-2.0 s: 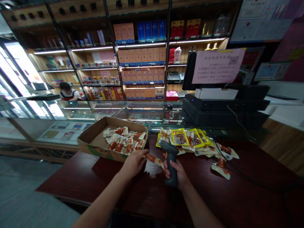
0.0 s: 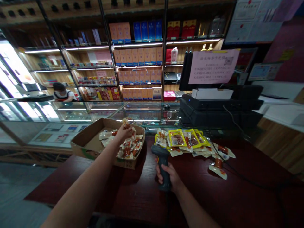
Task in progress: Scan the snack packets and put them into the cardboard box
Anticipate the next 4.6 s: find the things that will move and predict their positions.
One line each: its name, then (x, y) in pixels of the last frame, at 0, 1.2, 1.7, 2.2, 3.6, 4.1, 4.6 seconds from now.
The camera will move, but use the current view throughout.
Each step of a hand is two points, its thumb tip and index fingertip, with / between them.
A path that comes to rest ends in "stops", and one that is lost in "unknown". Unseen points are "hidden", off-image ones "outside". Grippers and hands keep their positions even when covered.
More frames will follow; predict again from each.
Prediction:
dark gray barcode scanner: (163, 166) (154, 158) (141, 166) (152, 164) (162, 163) (157, 166) (154, 166)
white and orange snack packet: (126, 125) (128, 142) (130, 141) (132, 140) hidden hidden hidden
left hand: (132, 129)/(131, 126) (130, 136)/(135, 138) unknown
right hand: (162, 165)/(158, 162) (149, 160)/(148, 153) (132, 172)/(135, 164) (144, 168)/(146, 161) (156, 161)/(157, 157) (151, 165)/(152, 161) (147, 165)/(149, 162)

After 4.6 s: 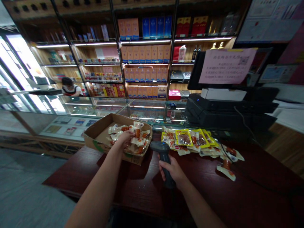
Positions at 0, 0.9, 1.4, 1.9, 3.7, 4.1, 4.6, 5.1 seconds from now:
dark gray barcode scanner: (165, 162) (170, 150) (176, 151) (212, 154) (174, 158) (156, 155) (152, 154) (183, 154)
white and orange snack packet: hidden (143, 140) (144, 138) (173, 132) (171, 134) (171, 134) (171, 134) hidden
white and orange snack packet: hidden hidden hidden (147, 135) (141, 130) (140, 133) (140, 134) (144, 131)
right hand: (158, 161)/(159, 158) (164, 149)/(165, 147) (170, 149)/(172, 149) (206, 150)/(205, 150) (167, 155)/(168, 153) (151, 153)/(151, 151) (145, 153)/(148, 152) (177, 151)/(177, 151)

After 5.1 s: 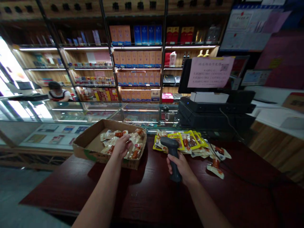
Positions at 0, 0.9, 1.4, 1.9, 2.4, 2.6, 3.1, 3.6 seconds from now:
dark gray barcode scanner: (173, 156) (201, 156) (174, 157) (165, 160) (161, 160) (154, 160) (157, 149) (157, 150)
white and orange snack packet: (136, 136) (171, 136) (169, 134) stops
white and orange snack packet: (136, 152) (136, 152) (136, 152) (136, 146) (128, 140) (127, 139) (131, 143) (131, 144)
left hand: (131, 136)/(132, 134) (169, 140)/(167, 138) (137, 154)/(135, 151) (136, 151)/(135, 149) (125, 138)/(127, 138) (125, 138)/(129, 136) (133, 143)/(132, 138) (133, 144)/(131, 139)
right hand: (167, 154)/(169, 154) (194, 152)/(195, 153) (168, 154)/(168, 153) (159, 156)/(160, 155) (156, 157)/(156, 155) (148, 159)/(148, 156) (151, 147)/(152, 145) (151, 147)/(152, 146)

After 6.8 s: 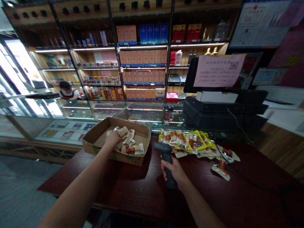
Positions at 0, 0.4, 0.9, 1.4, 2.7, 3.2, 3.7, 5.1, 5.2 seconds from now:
dark gray barcode scanner: (167, 163) (167, 157) (165, 156) (175, 156) (215, 159) (177, 156) (170, 157) (163, 151) (166, 151)
white and orange snack packet: (122, 132) (139, 137) (140, 139) (140, 133) (172, 135) hidden hidden hidden hidden
white and orange snack packet: hidden hidden hidden hidden hidden hidden (127, 142) (134, 137) (135, 134)
left hand: (123, 139)/(119, 136) (140, 143)/(137, 139) (141, 146)/(136, 144) (143, 138)/(140, 137) (172, 133)/(170, 132) (127, 146)/(124, 145) (126, 141)/(126, 141) (130, 135)/(129, 137) (131, 133)/(131, 135)
right hand: (161, 160)/(162, 158) (161, 156)/(162, 152) (158, 154)/(160, 151) (169, 153)/(171, 153) (209, 154)/(208, 154) (172, 153)/(172, 152) (164, 154)/(165, 152) (157, 149)/(158, 148) (159, 148)/(161, 148)

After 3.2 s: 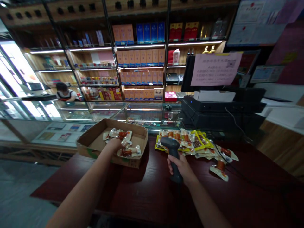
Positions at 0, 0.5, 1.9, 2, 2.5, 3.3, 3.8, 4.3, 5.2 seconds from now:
dark gray barcode scanner: (173, 158) (166, 159) (159, 153) (162, 153) (200, 153) (212, 153) (172, 151) (160, 152) (153, 153)
white and orange snack packet: hidden (124, 144) (131, 138) (131, 136) (165, 134) (180, 137) hidden hidden hidden
white and orange snack packet: (123, 135) (123, 135) (123, 135) (123, 135) (123, 135) (123, 135) (123, 135) (135, 135) (135, 139)
left hand: (124, 148)/(121, 147) (123, 143)/(122, 142) (126, 136)/(126, 138) (127, 135)/(127, 136) (161, 132)/(160, 134) (169, 131)/(168, 131) (133, 134)/(129, 134) (132, 134)/(130, 132) (138, 140)/(136, 137)
right hand: (168, 155)/(169, 154) (160, 156)/(161, 154) (152, 151)/(154, 149) (155, 150)/(157, 150) (193, 149)/(194, 150) (205, 149)/(204, 149) (166, 147)/(169, 150) (154, 150)/(157, 149) (146, 151)/(148, 149)

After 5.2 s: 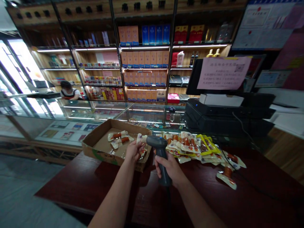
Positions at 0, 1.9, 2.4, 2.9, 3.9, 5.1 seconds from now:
dark gray barcode scanner: (161, 158) (203, 160) (177, 162) (170, 164) (169, 156) (239, 162)
white and orange snack packet: (142, 141) (178, 139) hidden hidden hidden hidden
white and orange snack packet: (138, 155) (138, 155) (141, 151) (141, 148) (141, 141) (182, 135)
left hand: (143, 142)/(141, 140) (169, 144)/(167, 150) (139, 159)/(139, 155) unknown
right hand: (155, 155)/(156, 153) (198, 155)/(197, 155) (171, 158)/(171, 156) (164, 161)/(164, 158) (164, 154)/(165, 153) (231, 156)/(230, 157)

